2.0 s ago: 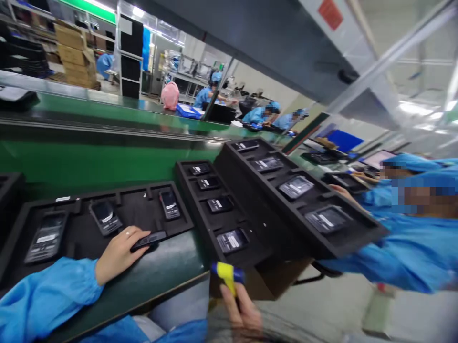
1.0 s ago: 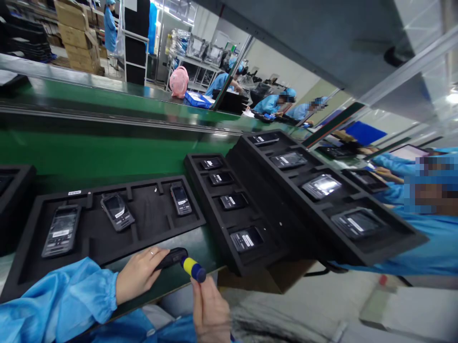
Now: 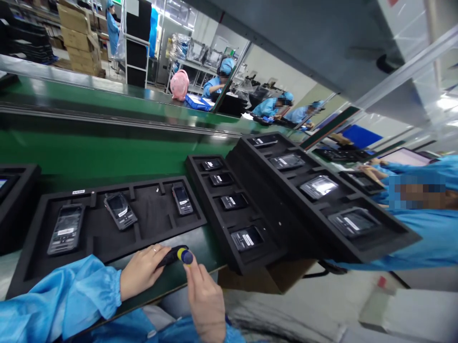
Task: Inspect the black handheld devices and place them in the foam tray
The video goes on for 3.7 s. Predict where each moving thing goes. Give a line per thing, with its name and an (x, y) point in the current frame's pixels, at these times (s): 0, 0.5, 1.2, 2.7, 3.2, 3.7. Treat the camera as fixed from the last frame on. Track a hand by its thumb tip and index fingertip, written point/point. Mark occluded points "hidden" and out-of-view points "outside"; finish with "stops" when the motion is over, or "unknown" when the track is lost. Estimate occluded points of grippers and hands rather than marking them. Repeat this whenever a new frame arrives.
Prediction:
black handheld device: (170, 256) (168, 256) (170, 257) hidden hidden (141, 230)

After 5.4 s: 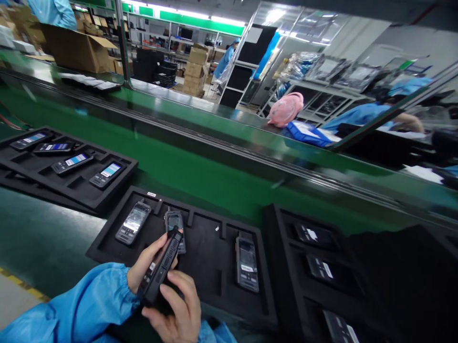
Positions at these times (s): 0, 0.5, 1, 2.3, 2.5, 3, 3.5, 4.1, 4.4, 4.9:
black handheld device: (160, 268) (159, 268) (164, 257) (204, 252) stops
black handheld device: (247, 263) (247, 263) (247, 263) (170, 253) (169, 253) (174, 262) (172, 259) (183, 261) (181, 260) (181, 257)

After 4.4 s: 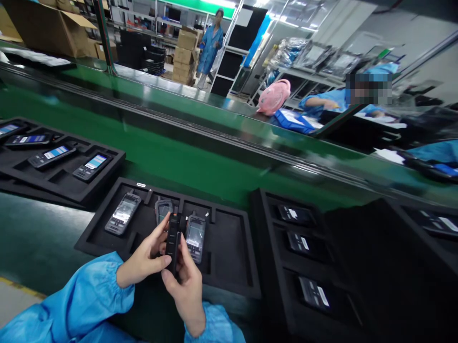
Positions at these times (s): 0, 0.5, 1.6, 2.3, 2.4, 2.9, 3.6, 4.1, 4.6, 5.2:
black handheld device: (172, 245) (172, 242) (173, 241) (176, 249) (176, 248) (176, 247) (175, 247) (176, 250) (177, 250) (221, 260)
left hand: (171, 256)/(172, 212) (172, 254)/(166, 210) (171, 257)/(168, 215) (173, 265)/(174, 221) (173, 265)/(174, 221) (173, 265)/(173, 221) (170, 245)/(170, 213) (172, 246)/(166, 213) (172, 248)/(163, 213) (149, 226)/(144, 205)
right hand: (161, 268)/(174, 235) (161, 266)/(172, 232) (163, 268)/(173, 229) (160, 283)/(164, 238) (160, 281)/(164, 237) (159, 278)/(163, 239) (167, 282)/(163, 237) (175, 279)/(162, 251) (182, 260)/(162, 249) (220, 251)/(218, 240)

